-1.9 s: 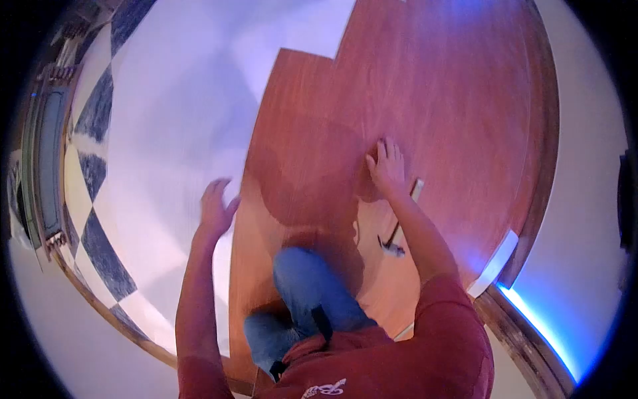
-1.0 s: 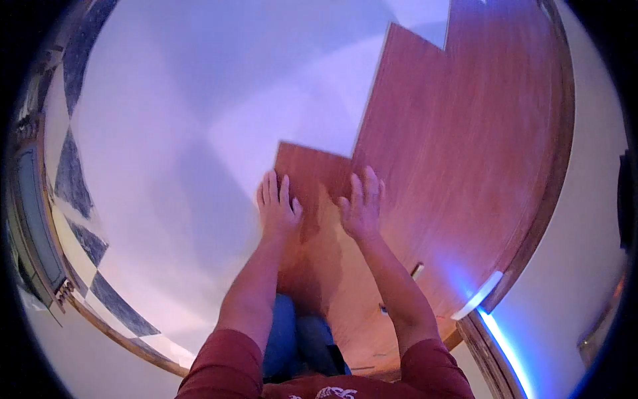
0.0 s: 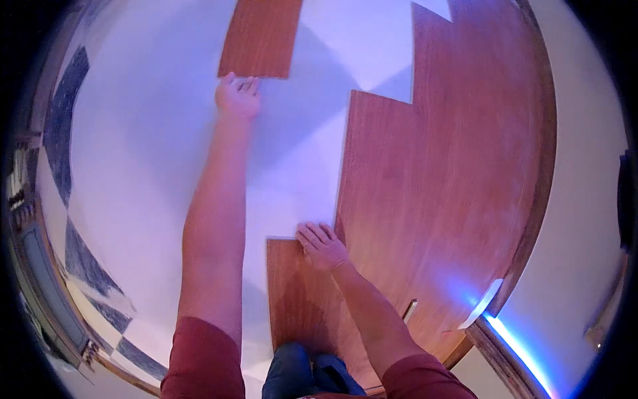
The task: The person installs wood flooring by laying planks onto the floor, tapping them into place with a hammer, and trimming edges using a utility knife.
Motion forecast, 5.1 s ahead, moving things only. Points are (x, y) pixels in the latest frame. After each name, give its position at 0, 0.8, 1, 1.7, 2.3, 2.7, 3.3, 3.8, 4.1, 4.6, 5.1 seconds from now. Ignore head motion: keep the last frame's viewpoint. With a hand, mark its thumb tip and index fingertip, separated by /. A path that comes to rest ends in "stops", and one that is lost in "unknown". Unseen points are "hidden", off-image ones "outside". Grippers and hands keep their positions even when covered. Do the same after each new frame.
reddish-brown wood floor plank: (263, 28) (139, 170) (193, 389) outside outside (261, 398) (254, 391) (257, 386) stops
left hand: (231, 74)/(245, 77) (154, 338)/(137, 281) outside outside outside outside outside/(264, 396) outside/(271, 393) stops
right hand: (306, 252)/(299, 232) (303, 258)/(298, 240) (302, 260)/(296, 244) outside outside (244, 391)/(239, 383) (237, 389)/(233, 386) (238, 383)/(235, 381) stops

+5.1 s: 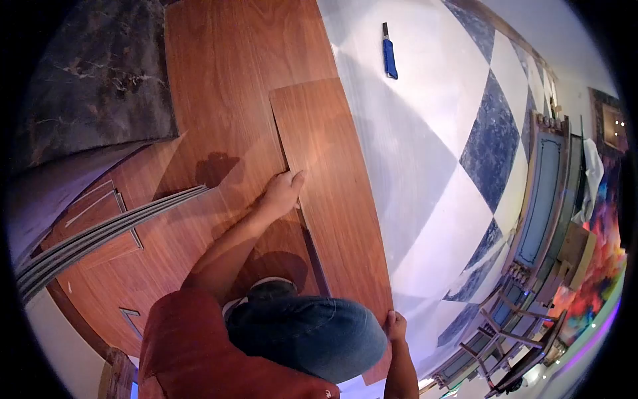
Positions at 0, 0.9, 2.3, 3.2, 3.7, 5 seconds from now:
reddish-brown wood floor plank: (342, 209) (333, 207) (316, 221) (299, 242) (294, 228) (320, 237)
left hand: (304, 173)/(303, 181) (282, 127)/(275, 101) (283, 126)/(280, 102) (275, 123)/(275, 103) (319, 150)/(325, 130) (356, 268)/(378, 261)
right hand: (389, 310)/(389, 321) (389, 305)/(388, 318) (381, 294)/(380, 306) (373, 299)/(373, 297) (378, 288)/(375, 295) (380, 297)/(373, 297)

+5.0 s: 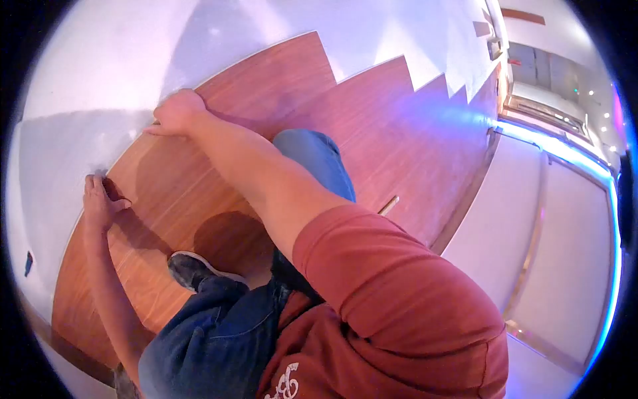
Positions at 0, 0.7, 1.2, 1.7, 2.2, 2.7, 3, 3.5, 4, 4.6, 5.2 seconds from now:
reddish-brown wood floor plank: (174, 150) (195, 155) (199, 157) (199, 143) (186, 131) stops
claw hammer with wooden handle: (386, 208) (386, 208) (386, 208) (386, 208) (386, 208) (379, 226) (370, 154) (85, 142) (73, 178) (78, 172) (79, 170)
left hand: (122, 205)/(103, 180) (123, 205)/(102, 179) (123, 207)/(103, 181) (125, 205)/(103, 176) (114, 226)/(92, 194) (114, 232)/(90, 202) (107, 235)/(85, 209) (97, 250)/(74, 231) (85, 237)/(78, 229) stops
right hand: (149, 134)/(169, 123) (227, 69)/(241, 63) (268, 45)/(277, 47) (379, 179)/(382, 162) (371, 229)/(369, 219) (369, 224)/(367, 215) (371, 158)/(374, 141) (105, 146)/(95, 123) (81, 178)/(72, 165) stops

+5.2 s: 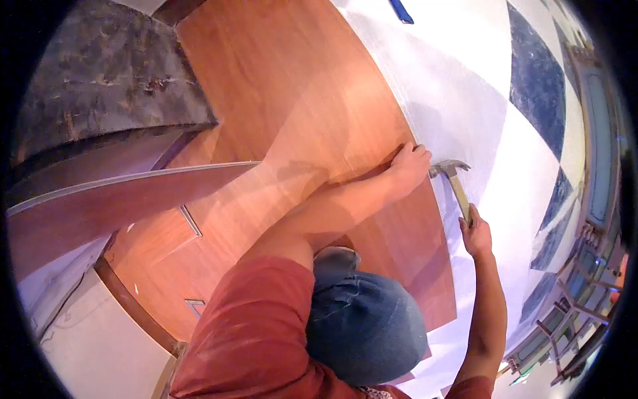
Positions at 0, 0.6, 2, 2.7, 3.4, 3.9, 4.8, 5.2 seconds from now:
reddish-brown wood floor plank: (397, 204) (397, 204) (391, 226) (403, 230) (401, 203) stops
claw hammer with wooden handle: (459, 192) (469, 202) stops
left hand: (412, 175)/(418, 165) (410, 185)/(420, 161) (415, 165)/(423, 163) (425, 192)/(429, 177) (258, 20)/(249, 11) stops
right hand: (463, 218)/(472, 203) (463, 227)/(473, 219) (450, 287)/(449, 284) (452, 289)/(454, 287) (455, 165)/(458, 157) outside outside outside

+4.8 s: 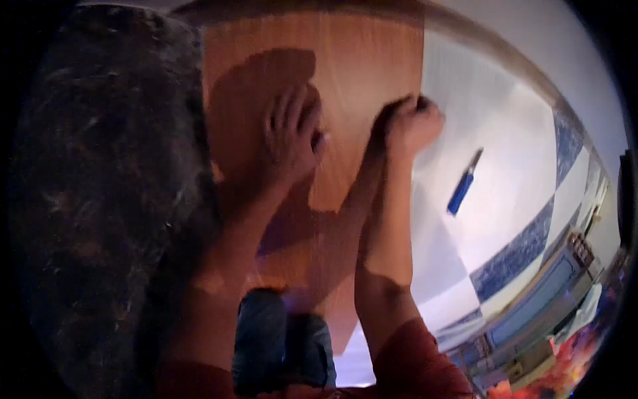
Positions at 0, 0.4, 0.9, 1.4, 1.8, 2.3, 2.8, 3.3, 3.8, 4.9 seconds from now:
left hand: (324, 132)/(321, 101) (320, 131)/(324, 103) (320, 130)/(319, 103) (319, 129)/(327, 103) (323, 130)/(330, 104) (331, 164)/(316, 135) (300, 323)/(303, 312) (299, 379)/(303, 374) outside outside
right hand: (412, 98)/(421, 99) (401, 125)/(416, 122) (393, 219)/(398, 217) (396, 220)/(410, 211) (387, 204)/(412, 189) (318, 367)/(327, 364) (231, 354)/(232, 350) (227, 361)/(226, 356) outside outside

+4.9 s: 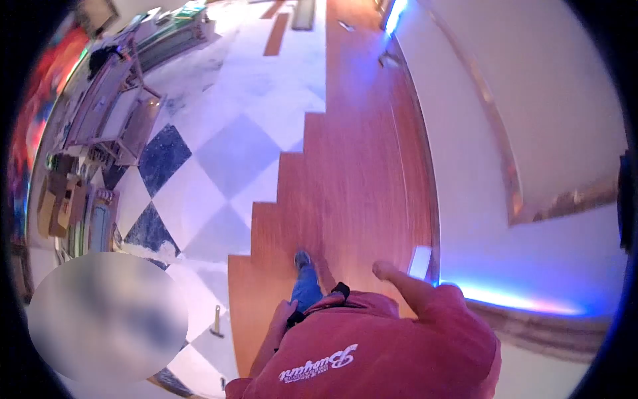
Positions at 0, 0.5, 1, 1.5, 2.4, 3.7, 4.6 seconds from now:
reddish-brown wood floor plank: (276, 33) (276, 33) (276, 33) (276, 33) (276, 33) (280, 0) (217, 27)
left hand: (297, 301)/(289, 303) (297, 215)/(297, 223) (306, 86)/(303, 95) (311, 33)/(313, 38) (267, 35)/(269, 37) outside outside/(272, 4)
right hand: (370, 271)/(373, 271) (386, 208)/(390, 214) (368, 59)/(368, 62) (373, 57)/(376, 62) (302, 4)/(302, 5) outside outside

